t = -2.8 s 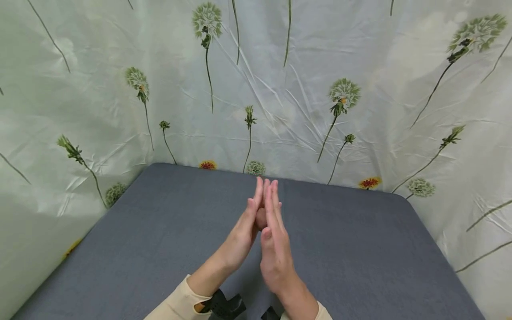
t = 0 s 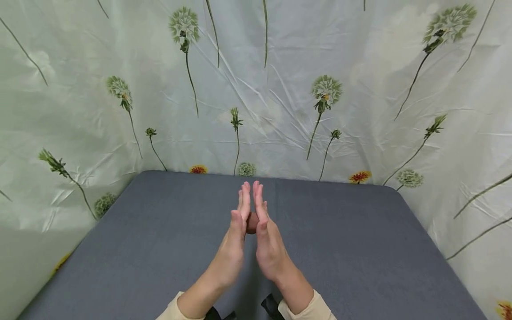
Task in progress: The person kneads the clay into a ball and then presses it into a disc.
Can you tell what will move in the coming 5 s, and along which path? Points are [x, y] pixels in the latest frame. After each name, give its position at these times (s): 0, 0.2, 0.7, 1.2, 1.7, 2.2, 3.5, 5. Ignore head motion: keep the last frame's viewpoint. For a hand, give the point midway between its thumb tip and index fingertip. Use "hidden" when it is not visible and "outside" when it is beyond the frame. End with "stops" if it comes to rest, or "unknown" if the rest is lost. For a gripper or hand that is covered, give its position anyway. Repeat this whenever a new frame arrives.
brown clay lump: [252, 223] [237, 222] [256, 225] [249, 221] [230, 221] [260, 223] [249, 221] [229, 218]
left hand: [240, 196] [220, 184] [248, 198] [239, 194] [218, 180] [248, 201] [235, 194] [213, 180]
right hand: [259, 201] [247, 211] [261, 204] [259, 200] [235, 218] [268, 194] [258, 198] [238, 213]

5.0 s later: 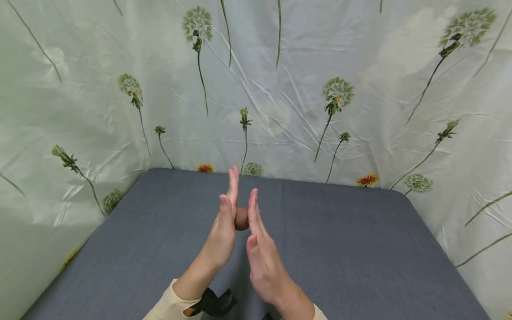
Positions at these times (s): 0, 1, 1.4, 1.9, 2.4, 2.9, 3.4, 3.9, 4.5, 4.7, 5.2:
brown clay lump: [242, 219] [260, 219] [238, 217] [268, 219] [242, 216] [250, 216] [257, 216] [240, 216] [258, 214] [247, 214] [250, 214]
left hand: [226, 180] [245, 193] [221, 177] [257, 199] [223, 179] [242, 192] [240, 193] [227, 181] [242, 191] [230, 185] [239, 188]
right hand: [250, 214] [266, 202] [246, 217] [270, 203] [250, 214] [251, 216] [264, 203] [246, 216] [267, 201] [256, 209] [253, 210]

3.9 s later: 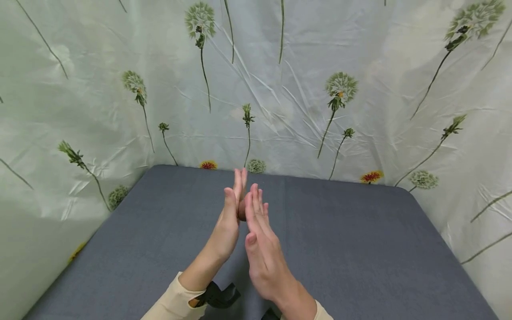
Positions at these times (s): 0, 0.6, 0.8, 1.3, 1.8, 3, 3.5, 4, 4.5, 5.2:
brown clay lump: [242, 211] [260, 209] [249, 209] [253, 209] [273, 210] [279, 208] [247, 205] [275, 207] [274, 207] [258, 219]
left hand: [229, 176] [244, 187] [233, 180] [242, 184] [260, 197] [263, 198] [237, 178] [265, 200] [259, 195] [252, 187]
right hand: [248, 211] [270, 197] [258, 204] [256, 205] [282, 189] [289, 186] [257, 203] [282, 189] [275, 189] [261, 199]

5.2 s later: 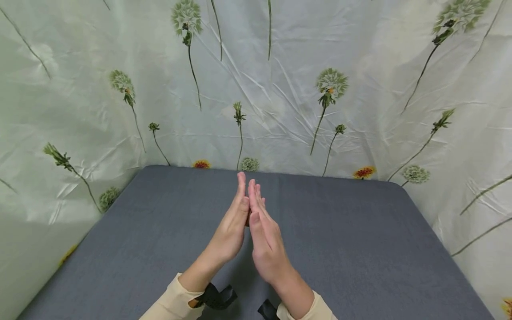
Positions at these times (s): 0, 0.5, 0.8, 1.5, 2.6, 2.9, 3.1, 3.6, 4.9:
brown clay lump: [248, 218] [253, 218] [232, 217] [264, 221] [257, 217] [241, 213] [248, 212] [254, 213] hidden
left hand: [242, 186] [238, 188] [217, 173] [253, 197] [244, 190] [232, 179] [239, 185] [241, 186] [237, 182]
right hand: [250, 198] [262, 195] [242, 207] [269, 189] [260, 195] [249, 204] [256, 198] [259, 196] [247, 199]

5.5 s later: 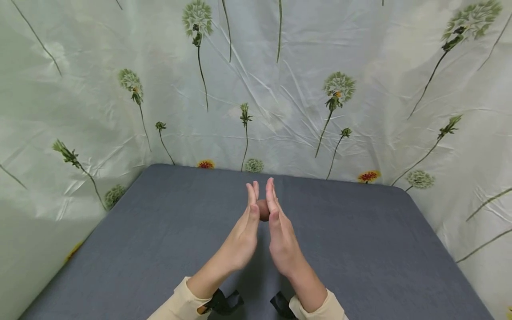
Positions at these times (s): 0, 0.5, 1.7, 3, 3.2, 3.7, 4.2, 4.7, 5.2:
brown clay lump: [263, 210] [264, 211] [304, 235] hidden hidden hidden hidden hidden hidden
left hand: [251, 191] [253, 190] [240, 200] [226, 202] [223, 202] [235, 200] [253, 213] [261, 259] [255, 252]
right hand: [270, 193] [264, 195] [295, 229] [298, 215] [290, 221] [282, 225] [281, 223] [288, 223] [287, 224]

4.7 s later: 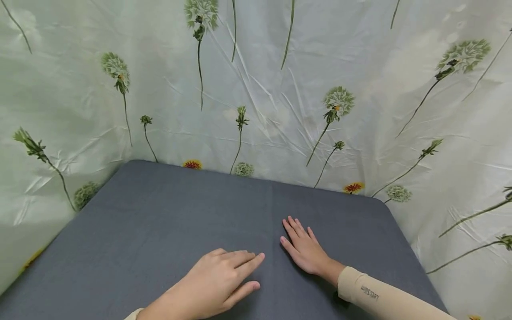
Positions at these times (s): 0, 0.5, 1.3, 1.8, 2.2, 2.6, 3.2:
left hand: [261, 273] [251, 264] [247, 249] [253, 260] [253, 261] [249, 248] [231, 231]
right hand: [280, 231] [278, 232] [276, 228] [288, 216] [279, 232] [278, 232] [293, 224]

